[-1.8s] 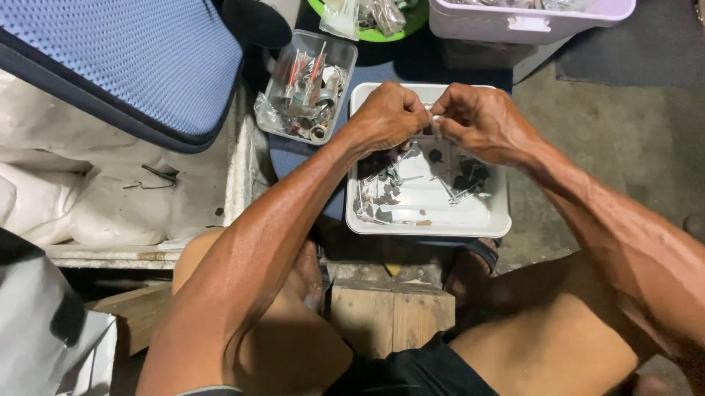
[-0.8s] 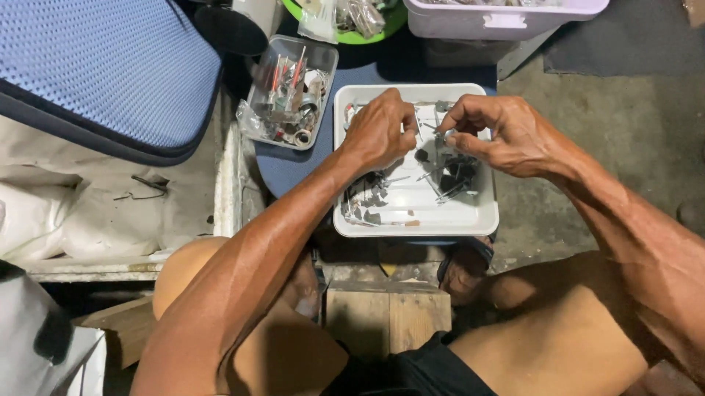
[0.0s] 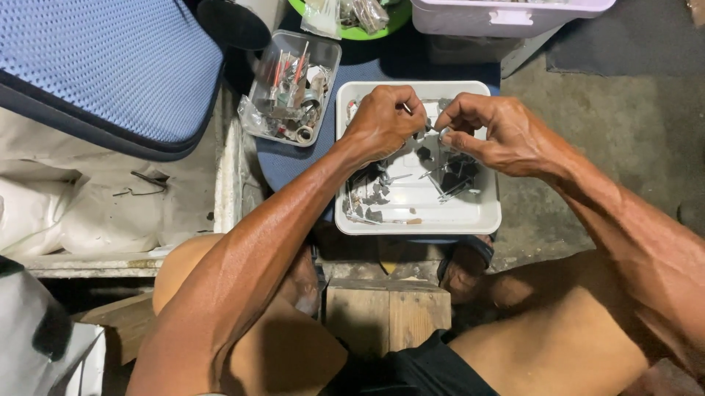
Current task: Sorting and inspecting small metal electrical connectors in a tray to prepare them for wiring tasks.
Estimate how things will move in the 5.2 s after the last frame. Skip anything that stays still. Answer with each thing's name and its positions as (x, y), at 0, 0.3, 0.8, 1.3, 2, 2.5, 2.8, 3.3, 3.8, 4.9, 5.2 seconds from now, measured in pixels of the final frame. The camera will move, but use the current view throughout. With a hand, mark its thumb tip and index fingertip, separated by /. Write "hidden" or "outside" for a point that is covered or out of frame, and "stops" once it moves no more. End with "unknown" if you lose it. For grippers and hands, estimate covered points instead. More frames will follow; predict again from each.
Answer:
silver roofing nail: hidden hidden hidden hidden hidden (461, 137) (459, 137) hidden hidden (474, 132) (475, 134)
left hand: (426, 118)/(424, 119) (428, 116)/(436, 115) (383, 125)/(386, 122) (374, 129)/(382, 131) (413, 147)/(408, 142) (448, 180)/(446, 173) (447, 183)/(443, 176) (451, 181)/(446, 173) (462, 182)/(455, 173) (411, 137)/(415, 136) (437, 160)/(441, 156)
right hand: (448, 138)/(438, 124) (443, 125)/(437, 116) (452, 125)/(450, 122) (452, 129)/(449, 121) (452, 161)/(448, 156) (476, 138)/(473, 132) (470, 139)/(470, 133) (463, 141)/(461, 135) (464, 140)/(464, 129) (480, 143)/(486, 140) (482, 142)/(483, 143)

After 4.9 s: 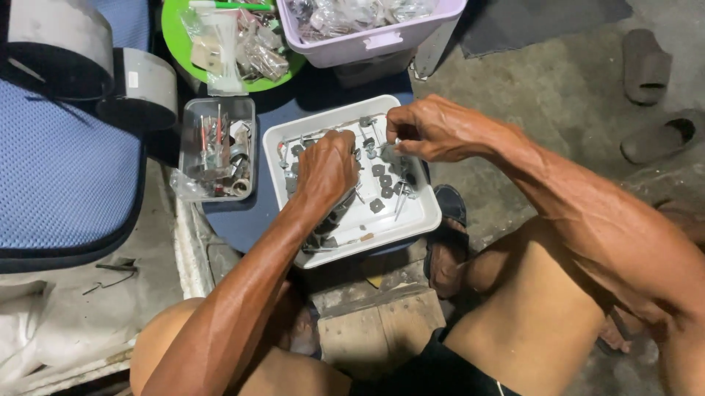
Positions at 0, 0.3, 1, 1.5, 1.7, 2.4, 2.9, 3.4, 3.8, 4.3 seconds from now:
silver roofing nail: (392, 143) (393, 145) (385, 129) (376, 135) (372, 137) (367, 139) (365, 145) (383, 143) stops
left hand: (344, 160)/(348, 158) (374, 174)/(377, 169) (355, 142)/(359, 139) (349, 144)/(351, 137) (352, 146)/(354, 137) (348, 141)/(352, 136) (352, 150)/(361, 144) (384, 190)/(385, 189) (380, 172)/(374, 192) (327, 145)/(339, 154)
right hand: (401, 151)/(405, 147) (401, 150)/(402, 150) (393, 136)/(396, 130) (383, 139)/(382, 133) (381, 143)/(380, 135) (376, 144)/(377, 137) (374, 153)/(370, 142) (393, 142)/(395, 135) stops

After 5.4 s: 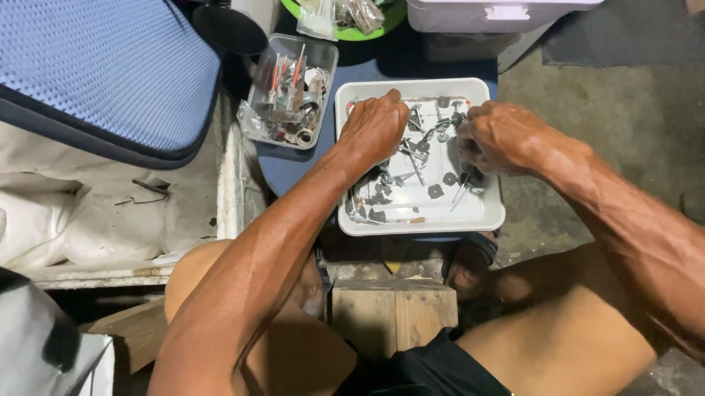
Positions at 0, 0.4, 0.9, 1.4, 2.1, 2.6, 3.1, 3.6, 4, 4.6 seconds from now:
silver roofing nail: hidden hidden (454, 122) (445, 121) (443, 116) (456, 139) hidden hidden hidden hidden
silver roofing nail: hidden hidden hidden hidden hidden hidden hidden (454, 131) (443, 133) (442, 120)
left hand: (387, 126)/(394, 129) (391, 114)/(405, 127) (419, 112)/(423, 115) (430, 115)/(435, 120) (432, 117)/(445, 112) (370, 129)/(379, 145) (386, 136)/(390, 135) (413, 119)/(416, 123) (429, 121)/(434, 125) (434, 113)/(440, 117)
right hand: (477, 156)/(474, 155) (478, 151)/(477, 152) (467, 125)/(467, 129) (458, 125)/(460, 136) (445, 129)/(449, 114) (476, 154)/(469, 153) (476, 179)/(463, 180) (462, 149)/(466, 143) (455, 144)/(457, 147) (451, 130)/(448, 115)

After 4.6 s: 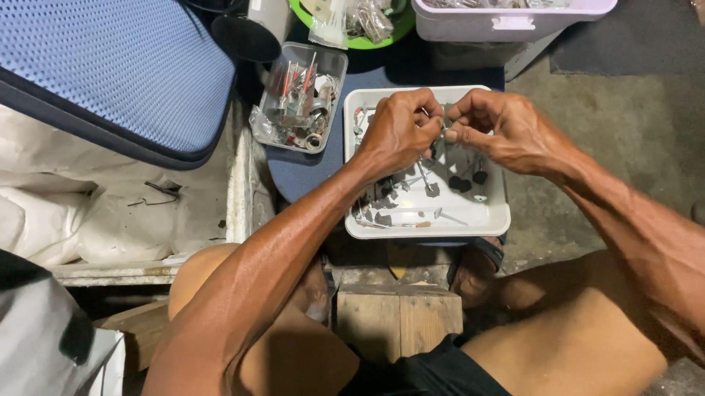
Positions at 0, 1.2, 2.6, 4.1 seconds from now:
silver roofing nail: (447, 216) (441, 186) (444, 128) hidden
left hand: (436, 120)/(443, 124) (423, 140)/(429, 138) (427, 135)/(434, 129) (448, 166)/(453, 171)
right hand: (454, 137)/(450, 122) (453, 193)/(456, 195) (453, 133)/(440, 116) (492, 131)/(487, 130)

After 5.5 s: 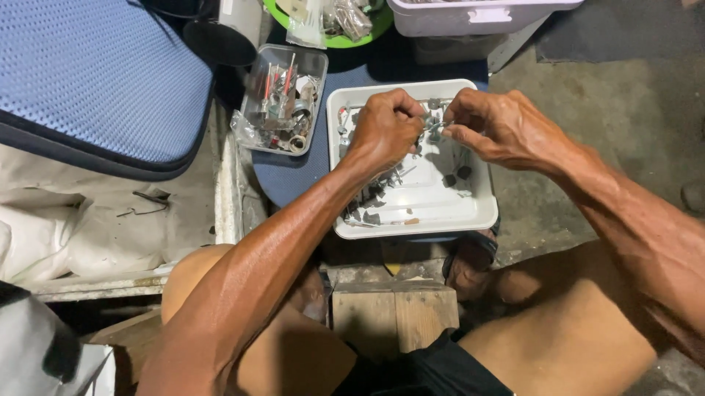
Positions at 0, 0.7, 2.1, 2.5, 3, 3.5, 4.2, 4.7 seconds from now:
left hand: (416, 125)/(424, 116) (394, 149)/(403, 153) (415, 116)/(425, 115) (419, 116)/(424, 121) (401, 138)/(406, 145) (362, 111)/(361, 120) (443, 176)/(441, 182) (431, 115)/(428, 115)
right hand: (452, 134)/(453, 125) (477, 153)/(471, 149) (436, 137)/(437, 109) (451, 127)/(451, 117) (473, 156)/(471, 146) (478, 132)/(472, 117) (473, 127)/(478, 129) (468, 132)/(463, 128)

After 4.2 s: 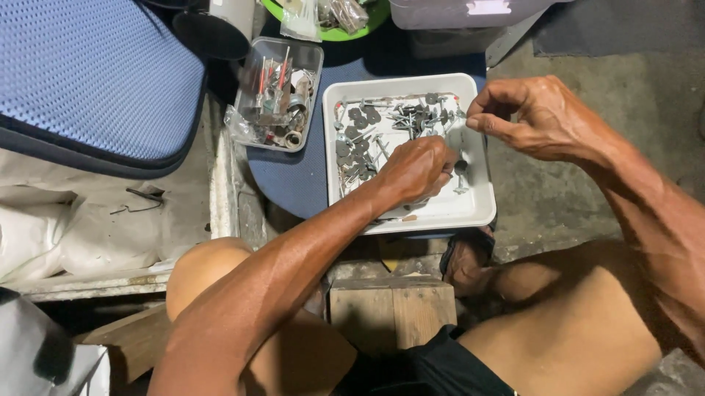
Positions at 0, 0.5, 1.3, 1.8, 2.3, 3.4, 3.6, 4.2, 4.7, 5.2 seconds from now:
silver roofing nail: (465, 117) (454, 119) (435, 120) hidden hidden hidden hidden hidden hidden hidden
silver roofing nail: hidden hidden hidden hidden hidden (428, 114) (430, 101) (428, 92) (405, 108) hidden
dark rubber washer: hidden (427, 111) (432, 131) hidden hidden hidden hidden hidden hidden hidden
dark rubber washer: hidden hidden hidden hidden hidden hidden (400, 110) (414, 106) (402, 112) hidden
left hand: (441, 172)/(439, 178) (429, 110)/(426, 111) (389, 97)/(397, 104) (355, 121)/(359, 122) (357, 121)/(361, 120) (371, 116)/(382, 123) (397, 115)/(397, 116) (411, 117)/(408, 109) (397, 109)/(394, 108) (345, 120)/(349, 129)
right hand: (471, 123)/(476, 124) (466, 128)/(461, 123) (442, 122)/(443, 115) (437, 145)/(433, 139) (410, 159)/(408, 163) (428, 126)/(439, 111) (428, 111)/(429, 99) (424, 97)/(427, 86) (411, 110)/(411, 103) (390, 179)/(389, 180)

